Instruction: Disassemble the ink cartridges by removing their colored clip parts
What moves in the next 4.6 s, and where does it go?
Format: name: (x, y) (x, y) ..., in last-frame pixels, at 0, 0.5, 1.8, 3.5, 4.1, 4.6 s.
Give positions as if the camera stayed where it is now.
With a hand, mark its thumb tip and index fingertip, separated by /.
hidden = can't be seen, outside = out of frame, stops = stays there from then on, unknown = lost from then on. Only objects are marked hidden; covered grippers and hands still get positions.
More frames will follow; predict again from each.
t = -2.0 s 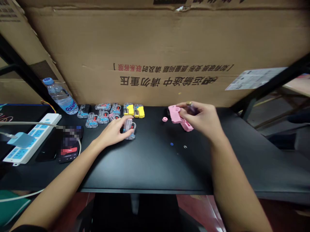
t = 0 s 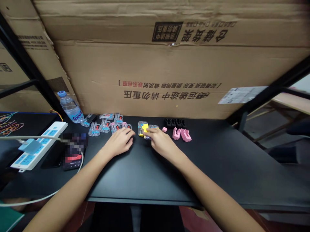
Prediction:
clear ink cartridge with pink cap: (126, 127) (143, 120) stops
purple pen-shaped tool: hidden hidden (155, 130) (152, 143) (158, 136) (158, 136)
ink cartridge with yellow clip: (143, 128) (139, 133) (132, 132) (133, 129) stops
ink cartridge with yellow clip: (153, 130) (149, 134) (144, 133) (137, 144) stops
left hand: (132, 138)/(135, 136) (124, 128)/(125, 126) (134, 138)/(134, 134) (142, 152)/(139, 143) (142, 154)/(142, 144) (143, 155)/(142, 145)
right hand: (154, 138)/(143, 135) (153, 142)/(141, 141) (154, 133)/(144, 130) (144, 149)/(143, 143) (146, 129)/(145, 140) (144, 129)/(148, 142)

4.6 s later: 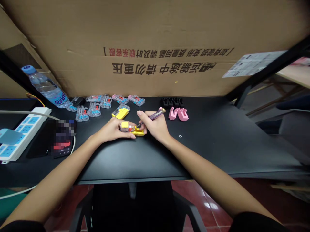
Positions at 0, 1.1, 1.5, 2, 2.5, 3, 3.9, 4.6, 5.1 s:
purple pen-shaped tool: (153, 117) (154, 117) (149, 119) (156, 121) (146, 121) (152, 115) (148, 113) (150, 119) (141, 126)
ink cartridge with yellow clip: (132, 128) (129, 125) (129, 124) (128, 123) (127, 121) (128, 121) (123, 116) stops
small yellow ring: hidden hidden hidden hidden hidden (136, 112) (137, 115) (134, 130) (135, 129)
left hand: (136, 138)/(136, 128) (134, 134)/(135, 122) (136, 133)/(136, 124) (135, 130)/(133, 118) (134, 127)/(133, 117) (134, 125)/(132, 118) (128, 120)/(126, 114) (126, 119)/(125, 113) (125, 118)/(125, 112)
right hand: (137, 110)/(141, 124) (137, 113)/(141, 125) (134, 117)/(141, 128) (141, 115)/(148, 126) (133, 120)/(139, 129) (138, 110)/(142, 123) (141, 110)/(140, 116) (140, 116)/(141, 125) (133, 131)/(136, 129)

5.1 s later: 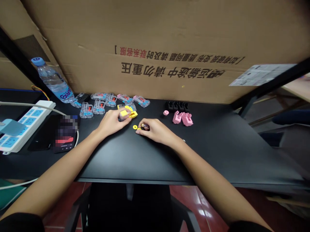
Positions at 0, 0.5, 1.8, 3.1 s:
purple pen-shaped tool: (145, 127) (143, 121) (173, 109) (155, 116)
small yellow ring: (139, 130) (137, 122) (165, 110) (168, 111)
small yellow ring: (135, 127) (135, 127) (165, 110) (168, 111)
left hand: (130, 118)/(130, 112) (130, 119)/(131, 113) (131, 118)/(130, 113) (136, 122)/(130, 113)
right hand: (137, 132)/(140, 130) (134, 124)/(137, 127) (164, 114)/(165, 112) (144, 118)/(143, 114)

